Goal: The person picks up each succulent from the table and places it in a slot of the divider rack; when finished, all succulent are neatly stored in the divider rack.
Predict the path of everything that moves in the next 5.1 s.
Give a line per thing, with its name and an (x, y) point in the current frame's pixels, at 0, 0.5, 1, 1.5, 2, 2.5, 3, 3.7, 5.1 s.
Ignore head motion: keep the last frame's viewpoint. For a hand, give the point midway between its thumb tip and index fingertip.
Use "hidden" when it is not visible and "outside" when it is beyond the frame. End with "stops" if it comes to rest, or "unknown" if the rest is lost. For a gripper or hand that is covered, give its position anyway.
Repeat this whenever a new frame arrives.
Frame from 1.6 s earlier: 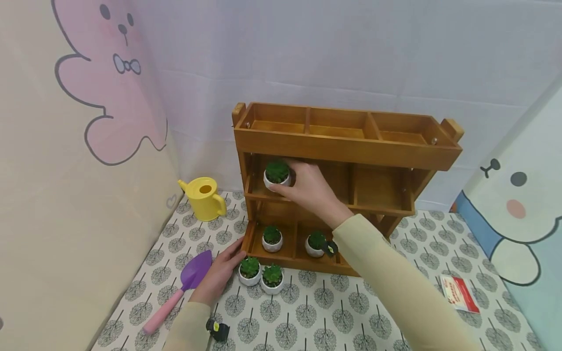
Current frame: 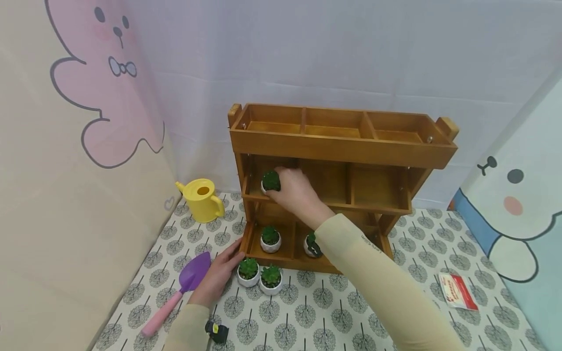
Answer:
right hand: (268, 187) (268, 186) (273, 185) (281, 199) (284, 214) (282, 241) (274, 261) (270, 277) (274, 281)

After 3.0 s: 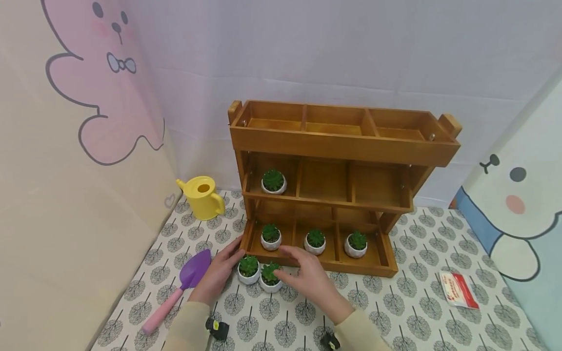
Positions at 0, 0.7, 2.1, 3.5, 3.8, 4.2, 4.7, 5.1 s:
succulent in white pot: (270, 278) (271, 277) (279, 280) (299, 258) (304, 250) (308, 238) (313, 225) (319, 213)
right hand: (274, 259) (270, 275) (274, 279) (295, 257) (301, 249) (304, 238) (310, 225) (314, 215)

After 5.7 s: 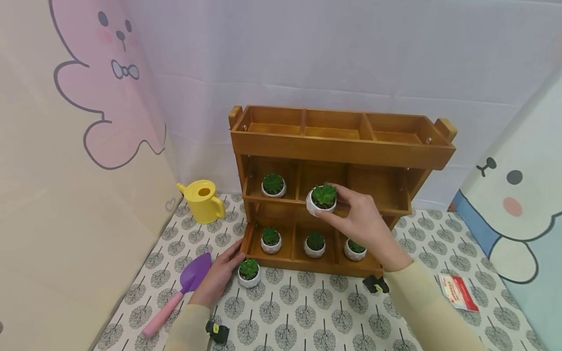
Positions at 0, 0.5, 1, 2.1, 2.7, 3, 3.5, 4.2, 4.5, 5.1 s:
succulent in white pot: (322, 200) (326, 190) stops
right hand: (319, 201) (320, 192) (318, 188) (320, 188) (323, 189) (323, 190) (329, 193) (332, 212) (321, 230) (304, 251)

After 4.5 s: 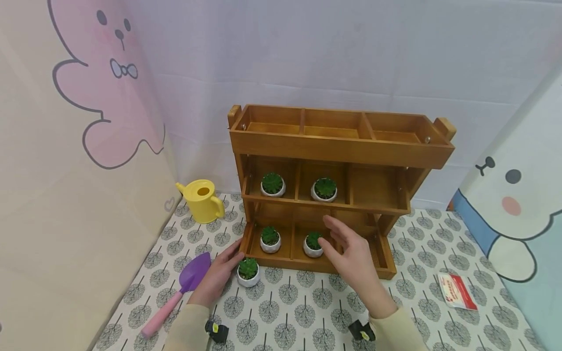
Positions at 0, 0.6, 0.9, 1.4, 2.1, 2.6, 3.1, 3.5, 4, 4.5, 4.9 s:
succulent in white pot: (249, 272) (249, 272) (249, 272) (249, 272) (249, 272) (247, 273) (246, 273) (245, 273) (246, 274) (250, 278) (258, 278)
right hand: (320, 229) (304, 251) (294, 261) (270, 275) (254, 275) (251, 272) (247, 273) (242, 274) (243, 274) (246, 277) (255, 276)

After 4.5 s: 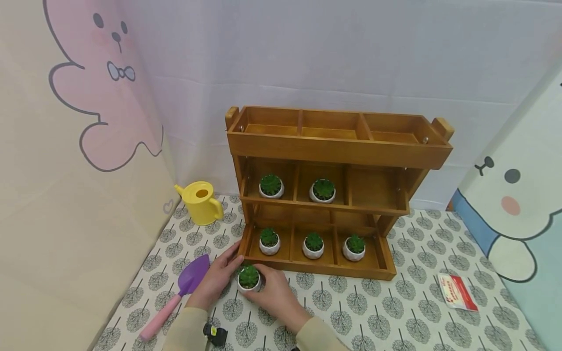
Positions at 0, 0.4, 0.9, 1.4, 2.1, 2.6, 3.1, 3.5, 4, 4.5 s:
succulent in white pot: (249, 280) (257, 280) (272, 274) (292, 267) (323, 256) (344, 243) (363, 225) (378, 203) (380, 188) (377, 189)
right hand: (245, 279) (254, 278) (270, 274) (289, 268) (320, 257) (341, 243) (360, 225) (377, 204) (378, 189) (375, 190)

